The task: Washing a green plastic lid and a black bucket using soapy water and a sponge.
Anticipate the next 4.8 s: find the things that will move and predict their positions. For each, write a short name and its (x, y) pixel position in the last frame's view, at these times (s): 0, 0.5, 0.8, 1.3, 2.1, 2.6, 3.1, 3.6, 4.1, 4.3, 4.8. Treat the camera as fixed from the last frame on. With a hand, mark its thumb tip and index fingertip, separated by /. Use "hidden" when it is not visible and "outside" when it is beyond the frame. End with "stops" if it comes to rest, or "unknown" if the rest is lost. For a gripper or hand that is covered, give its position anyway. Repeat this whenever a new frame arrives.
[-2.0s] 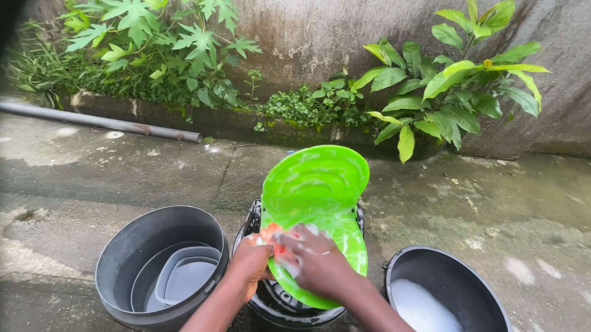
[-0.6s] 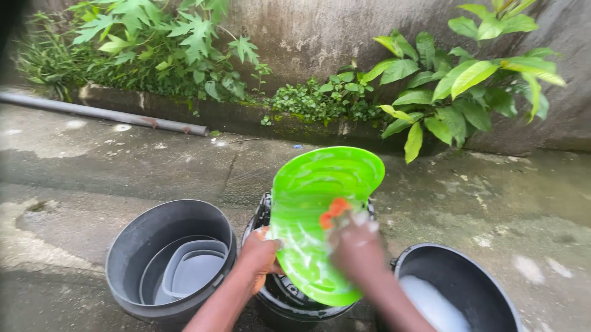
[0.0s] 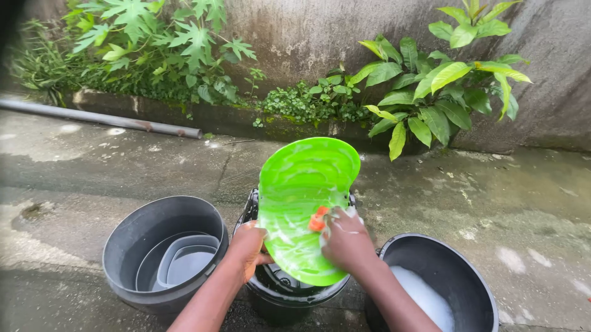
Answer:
green and black swing-top bin lid: (303, 214) (301, 216) (301, 207) (304, 206) (313, 204) (312, 205) (302, 203) (300, 215) (303, 216) (304, 216) (318, 224)
orange sponge: (320, 219) (274, 220) (325, 213) (297, 240) (304, 229) (295, 225) (306, 221) (306, 218) (278, 225) (331, 203) (300, 209)
left hand: (267, 232)/(277, 224) (265, 237)/(276, 226) (269, 233)/(277, 225) (274, 245)/(284, 237) (294, 243)/(292, 233) (285, 244)/(291, 231) (269, 241)/(279, 231) (271, 240)/(276, 232) (272, 248)/(278, 237) (277, 252)/(284, 241) (294, 258)/(300, 243)
right hand: (327, 233)/(329, 218) (282, 229)/(278, 221) (328, 231)/(328, 212) (309, 266)/(305, 246) (310, 248)/(315, 230) (310, 247)/(310, 231) (312, 240)/(310, 222) (312, 240)/(318, 218) (292, 251)/(290, 234) (326, 220)/(333, 203) (308, 227)/(305, 214)

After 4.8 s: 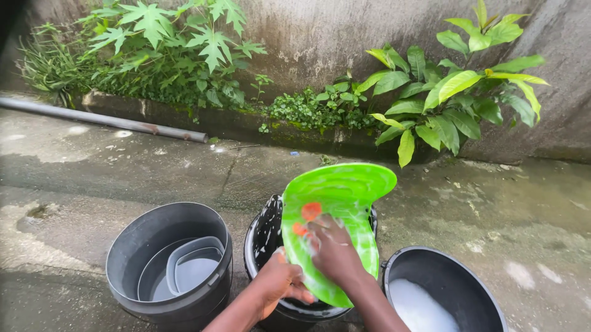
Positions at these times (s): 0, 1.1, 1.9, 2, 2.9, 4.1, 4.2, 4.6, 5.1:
green and black swing-top bin lid: (325, 235) (333, 235) (314, 226) (313, 228) (316, 234) (314, 225) (314, 228) (312, 221) (311, 215)
orange sponge: (307, 219) (398, 209) (300, 223) (335, 208) (334, 216) (336, 214) (317, 218) (307, 227) (309, 221)
left hand: (301, 269)/(307, 254) (298, 265)/(299, 247) (285, 263)/(293, 248) (288, 265)/(294, 249) (292, 268)/(296, 253) (284, 257)/(287, 246) (284, 257)/(288, 246) (282, 253)/(288, 243) (277, 252)/(283, 242)
right hand: (315, 238)/(312, 224) (400, 193)/(404, 182) (311, 242)/(302, 232) (333, 224)/(331, 218) (332, 241)/(332, 224) (330, 233)/(337, 219) (319, 241)/(326, 221) (311, 247)/(315, 224) (311, 245)/(306, 226)

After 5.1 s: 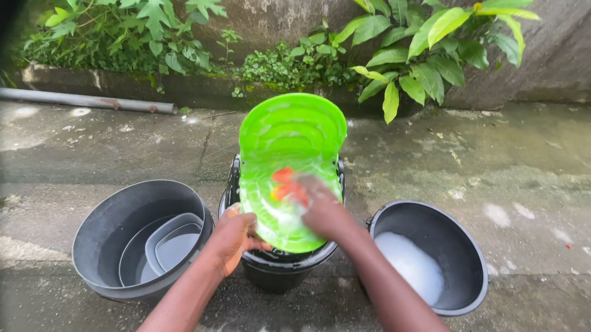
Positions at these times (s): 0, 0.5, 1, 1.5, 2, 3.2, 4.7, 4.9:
green and black swing-top bin lid: (288, 180) (291, 177) (300, 184) (296, 169) (305, 170) (298, 167) (284, 206) (284, 204)
orange sponge: (287, 186) (307, 173) (292, 175) (319, 179) (310, 181) (317, 179) (352, 183) (349, 186)
left hand: (255, 220)/(262, 209) (258, 214)/(262, 203) (272, 225)/(278, 209) (262, 208)/(271, 192) (264, 206)/(270, 188) (268, 205)/(274, 184) (238, 221)/(232, 217) (226, 190)/(232, 192)
right hand: (291, 210)/(285, 192) (306, 192)/(315, 171) (304, 182)/(315, 165) (308, 191)/(322, 170) (312, 202)/(299, 183) (318, 188)/(319, 171) (360, 166)/(358, 165) (355, 166)/(350, 165)

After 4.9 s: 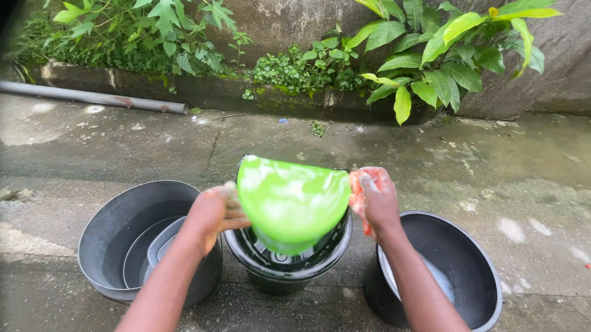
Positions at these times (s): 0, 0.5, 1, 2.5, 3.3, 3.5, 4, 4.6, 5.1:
green and black swing-top bin lid: (291, 210) (295, 219) (309, 226) (304, 237) (308, 203) (311, 200) (293, 199) (298, 201) (302, 207)
orange sponge: (358, 196) (367, 185) (290, 186) (297, 200) (332, 185) (318, 173) (313, 184) (349, 206) (362, 226)
left hand: (233, 194)/(239, 196) (256, 208)/(259, 194) (282, 224)/(286, 200) (293, 265)/(283, 204) (297, 241)/(296, 206) (288, 238)/(301, 214) (289, 236)/(299, 218) (276, 239)/(288, 198) (265, 259)/(269, 239)
right hand: (365, 174)/(360, 173) (377, 158)/(373, 159) (288, 208)/(281, 190) (294, 210)/(293, 196) (327, 192)/(326, 179) (311, 186)/(311, 172) (300, 201)/(316, 178) (350, 205)/(350, 196) (366, 215)/(365, 214)

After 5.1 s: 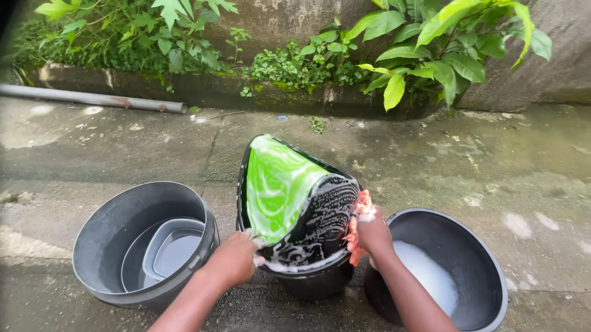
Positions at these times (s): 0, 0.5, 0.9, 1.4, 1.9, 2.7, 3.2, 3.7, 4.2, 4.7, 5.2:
green and black swing-top bin lid: (297, 205) (321, 215) (313, 211) (310, 211) (295, 195) (293, 213) (283, 223) (284, 216) (307, 197) (281, 216) (271, 209)
orange sponge: (358, 223) (385, 248) (379, 239) (373, 215) (352, 220) (351, 255) (333, 261) (310, 268) (341, 251) (351, 197) (298, 246)
left hand: (259, 257)/(264, 237) (264, 231)/(249, 222) (267, 264)/(270, 245) (301, 267)/(294, 264) (293, 256)/(298, 249) (253, 215)/(241, 192) (269, 211)/(245, 194) (254, 194)/(232, 176) (248, 190)/(223, 164) (315, 255)/(314, 233) (258, 200)/(266, 198)
right hand: (362, 212)/(361, 211) (385, 242)/(374, 225) (375, 226)/(370, 225) (380, 188)/(374, 185) (343, 200)/(354, 197) (333, 241)/(353, 228) (318, 264)/(313, 254) (309, 269)/(305, 250) (348, 251)/(337, 236) (314, 229)/(313, 216) (271, 229)/(280, 229)

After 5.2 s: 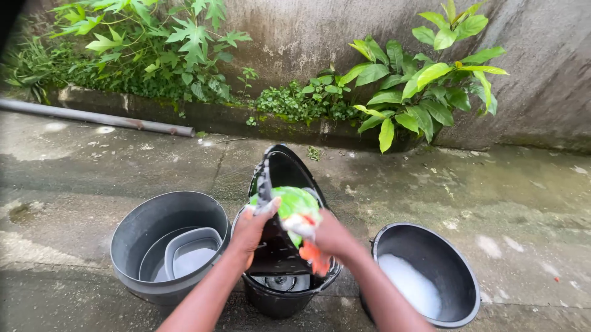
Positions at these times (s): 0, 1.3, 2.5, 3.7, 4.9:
green and black swing-top bin lid: (286, 212) (315, 201) (331, 180) (323, 185) (324, 185)
orange sponge: (309, 242) (317, 247) (292, 214) (271, 225) (309, 225)
left hand: (277, 203)/(281, 203) (250, 241)/(252, 224) (243, 177)/(261, 191) (238, 181)/(256, 194) (239, 176)/(252, 196)
right hand: (289, 226)/(293, 229) (313, 250)/(320, 240) (286, 221)/(289, 205) (267, 227)/(279, 212) (314, 234)/(310, 222)

